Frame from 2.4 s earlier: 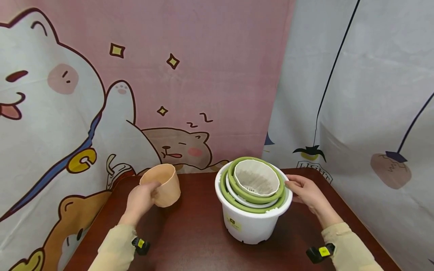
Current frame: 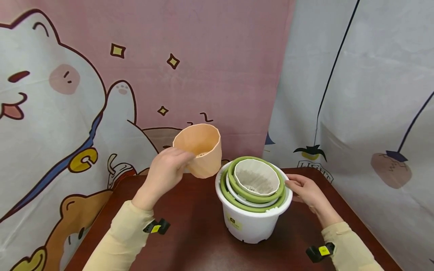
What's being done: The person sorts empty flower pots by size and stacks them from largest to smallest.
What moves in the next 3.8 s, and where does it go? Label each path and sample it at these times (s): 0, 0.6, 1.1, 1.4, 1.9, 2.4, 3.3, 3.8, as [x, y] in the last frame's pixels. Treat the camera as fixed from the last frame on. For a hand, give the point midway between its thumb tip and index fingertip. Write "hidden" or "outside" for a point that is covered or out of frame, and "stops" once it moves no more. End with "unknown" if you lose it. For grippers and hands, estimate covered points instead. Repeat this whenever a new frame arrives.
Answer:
small peach plastic flower pot: [199, 151] [212, 141] [228, 137] [238, 140] [251, 146] [262, 153] [263, 167] [262, 171]
left hand: [195, 160] [207, 150] [219, 146] [230, 148] [245, 154] [256, 162] [258, 174] [256, 179]

